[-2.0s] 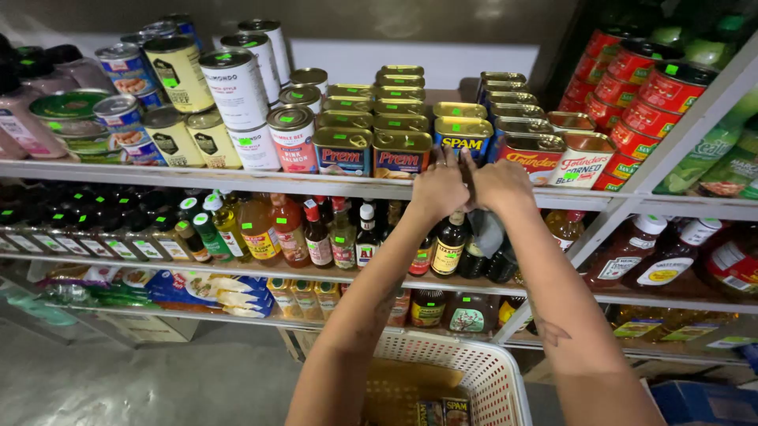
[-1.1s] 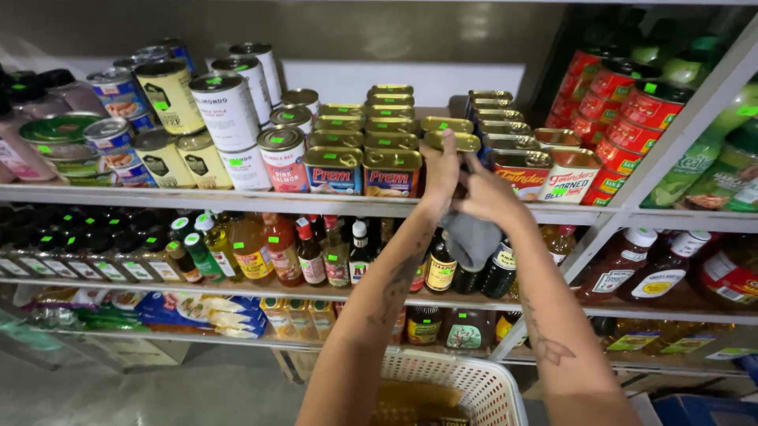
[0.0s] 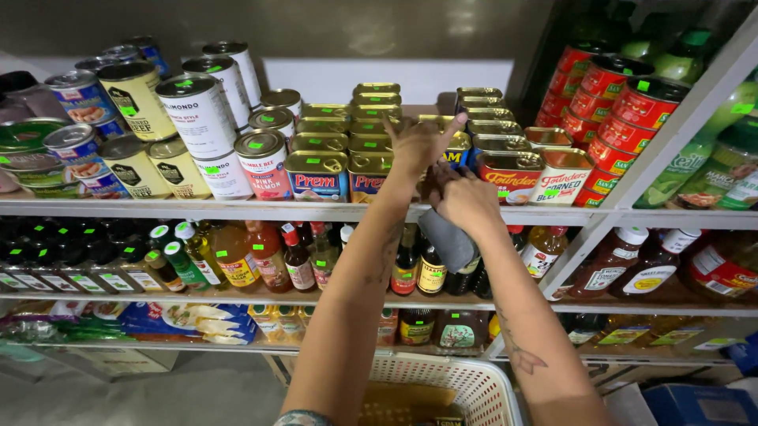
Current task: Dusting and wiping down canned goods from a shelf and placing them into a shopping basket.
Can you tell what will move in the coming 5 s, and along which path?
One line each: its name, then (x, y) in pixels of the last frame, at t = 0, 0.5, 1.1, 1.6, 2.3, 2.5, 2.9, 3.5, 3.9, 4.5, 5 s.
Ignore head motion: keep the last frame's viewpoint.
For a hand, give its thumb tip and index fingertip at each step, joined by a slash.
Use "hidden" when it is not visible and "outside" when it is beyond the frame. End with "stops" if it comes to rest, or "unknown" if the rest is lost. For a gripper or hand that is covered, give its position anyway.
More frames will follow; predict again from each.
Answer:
gray cleaning cloth: (449, 239) (446, 238) (452, 238) (439, 352) outside outside outside (432, 377) (400, 313) (414, 328) (430, 338)
blue SPAM Lite can: outside outside outside outside outside (421, 410) outside (376, 389) (330, 360) (359, 372) (355, 375)
left hand: (465, 114)/(437, 130) (428, 137)/(431, 128) (425, 129)/(424, 138) (476, 295)/(494, 260) (415, 425)/(409, 419) (400, 409)/(406, 420) (419, 417)/(416, 419) (394, 416)/(378, 370) (365, 365)/(344, 332) (343, 331)/(369, 336) (360, 335)/(381, 339)
right hand: (431, 193)/(435, 177) (431, 195)/(438, 180) (436, 192)/(441, 180) (476, 270)/(477, 261) outside (425, 415)/(429, 425) (434, 421)/outside (442, 355)/(440, 355) (418, 305)/(411, 292) (424, 312)/(422, 312) (438, 330)/(430, 319)

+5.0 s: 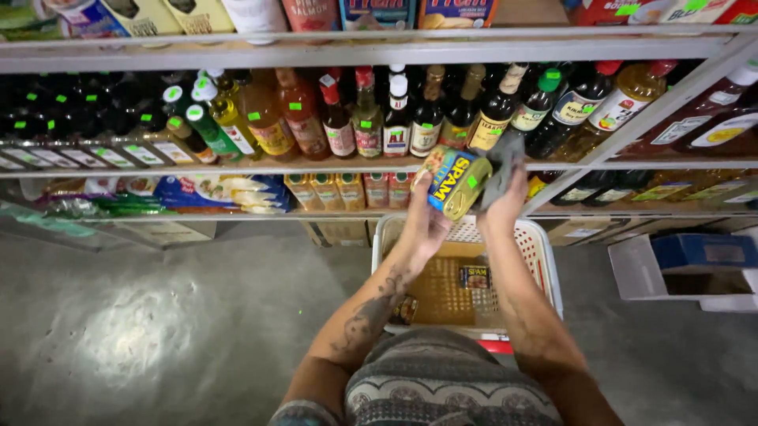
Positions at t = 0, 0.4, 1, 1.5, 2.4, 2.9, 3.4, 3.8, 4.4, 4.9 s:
gray cleaning cloth: (502, 166) (502, 179) (502, 158) (475, 174) (540, 146) (538, 130) (479, 161) (487, 159) (540, 117) (553, 138)
blue SPAM Lite can: (455, 181) (474, 186) (534, 153) (516, 138) (535, 151) (521, 141) (498, 169) (498, 156) (527, 141) (629, 38)
left hand: (431, 167)/(446, 175) (465, 219)/(456, 156) (445, 131)/(482, 150) (440, 134)/(462, 127) (495, 156)/(466, 151) (476, 143)/(472, 150) (482, 195)/(465, 156) (470, 184)/(454, 146) (473, 142)/(472, 149) (559, 102)/(528, 27)
right hand: (512, 156)/(502, 148) (479, 207)/(499, 163) (478, 192)/(479, 170) (465, 196)/(495, 141) (493, 166)/(494, 136) (535, 144)/(552, 119) (474, 156)/(469, 135) (485, 154)/(498, 131) (534, 129)/(542, 119) (535, 104)/(576, 58)

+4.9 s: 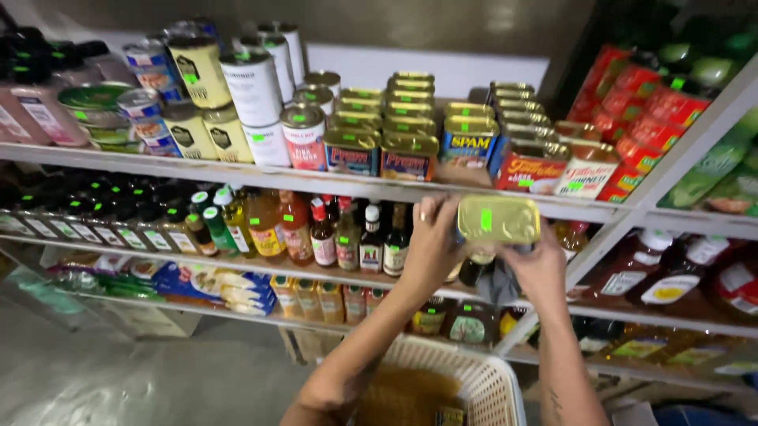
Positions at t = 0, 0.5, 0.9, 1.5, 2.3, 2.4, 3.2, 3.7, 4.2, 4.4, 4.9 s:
gray cleaning cloth: (502, 279) hidden hidden hidden hidden hidden hidden (543, 222) hidden hidden hidden
blue SPAM Lite can: (468, 141) (468, 141) (468, 141) (468, 141) (468, 141) (468, 141) (468, 141) (468, 141) (485, 116) stops
blue SPAM Lite can: (497, 225) (480, 153) (479, 157) (479, 154) (476, 152) (475, 152) (473, 151) (475, 147) (484, 140) stops
gold-topped SPAM can: (469, 112) (469, 112) (469, 112) (469, 112) (469, 112) (469, 112) (469, 112) (469, 112) (478, 99) stops
left hand: (492, 253)/(464, 198) (480, 169)/(457, 133) (487, 176)/(482, 147) (480, 200)/(483, 158) (478, 206)/(473, 161) (478, 206)/(472, 161) (473, 203)/(460, 157) (469, 180)/(473, 145) (472, 113)/(466, 108) (484, 111)/(476, 111) (477, 113)/(470, 112)
right hand: (485, 250)/(516, 219) (486, 179)/(514, 160) (496, 180)/(500, 163) (494, 182)/(497, 174) (488, 183)/(489, 166) (484, 181)/(488, 165) (480, 179)/(483, 167) (483, 179)/(479, 166) (472, 182)/(472, 163) stops

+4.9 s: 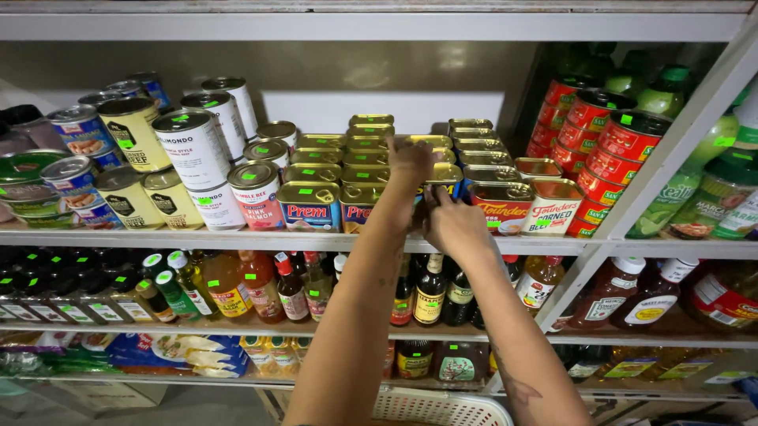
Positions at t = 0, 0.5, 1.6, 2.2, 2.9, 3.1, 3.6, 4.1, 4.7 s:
gray cleaning cloth: hidden hidden hidden (508, 256) outside outside outside outside (392, 387)
left hand: (435, 152)/(430, 151) (439, 155)/(431, 143) (438, 159)/(433, 144) (442, 153)/(433, 136) outside outside outside outside outside/(383, 380)
right hand: (429, 225)/(429, 203) (426, 233)/(437, 227) (424, 230)/(425, 210) (425, 231)/(442, 222) outside/(465, 424) outside outside outside/(451, 408) (403, 360)/(403, 351)

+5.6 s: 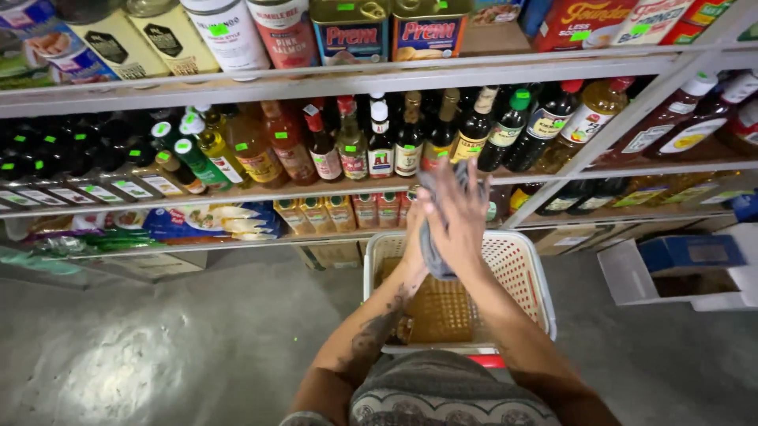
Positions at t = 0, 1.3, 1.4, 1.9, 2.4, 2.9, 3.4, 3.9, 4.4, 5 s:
gray cleaning cloth: (439, 225) (492, 216) (465, 211) (474, 185) (444, 205) (495, 167) (515, 177) (532, 202) (508, 94) (507, 90)
dark blue SPAM can: hidden (482, 200) (483, 199) (492, 194) (474, 176) (459, 160) (486, 148) (498, 125) outside outside
left hand: (425, 198)/(439, 193) (448, 165)/(466, 176) (452, 177)/(454, 168) (493, 225)/(460, 157) (429, 170)/(457, 168) (399, 155)/(440, 150) (487, 184)/(455, 151) (490, 166)/(460, 127) (516, 22)/outside (498, 18)/outside
right hand: (430, 200)/(431, 171) (478, 209)/(493, 167) (465, 222)/(478, 186) (479, 196)/(479, 188) (462, 183)/(453, 147) (483, 178)/(498, 155) (503, 180)/(525, 139) (504, 163)/(531, 111) (507, 31)/outside (510, 13)/outside

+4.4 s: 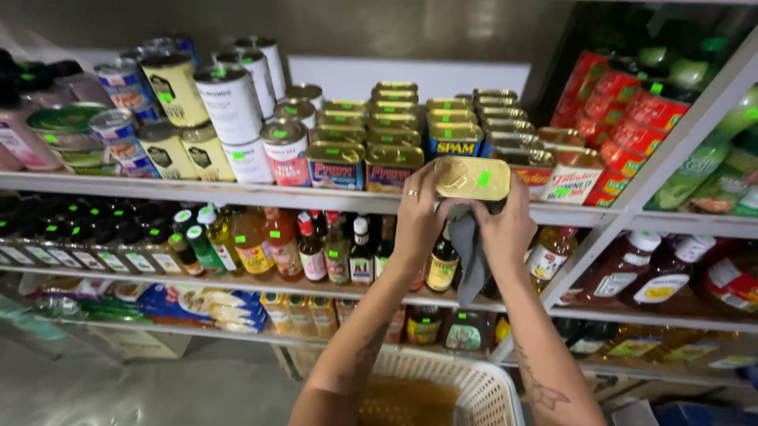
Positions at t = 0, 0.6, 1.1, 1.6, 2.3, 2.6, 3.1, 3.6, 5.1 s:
gray cleaning cloth: (467, 251) (466, 248) (466, 271) (471, 282) (471, 288) (471, 282) (472, 286) (472, 252) (468, 253)
dark blue SPAM can: (473, 183) (463, 175) (460, 168) (457, 172) (459, 173) (459, 171) (458, 173) (459, 164) (466, 160)
left hand: (466, 202)/(442, 163) (459, 192)/(452, 167) (456, 211)/(451, 180) (456, 221)/(448, 179) (452, 219)/(446, 176) (451, 223)/(448, 180) (452, 224)/(446, 181) (452, 180)/(455, 152) (464, 119)/(460, 96)
right hand: (466, 202)/(505, 170) (469, 189)/(488, 164) (456, 206)/(477, 184) (459, 203)/(479, 178) (455, 200)/(471, 171) (457, 201)/(475, 176) (457, 201)/(474, 178) (480, 185)/(474, 156) (466, 203)/(456, 180)

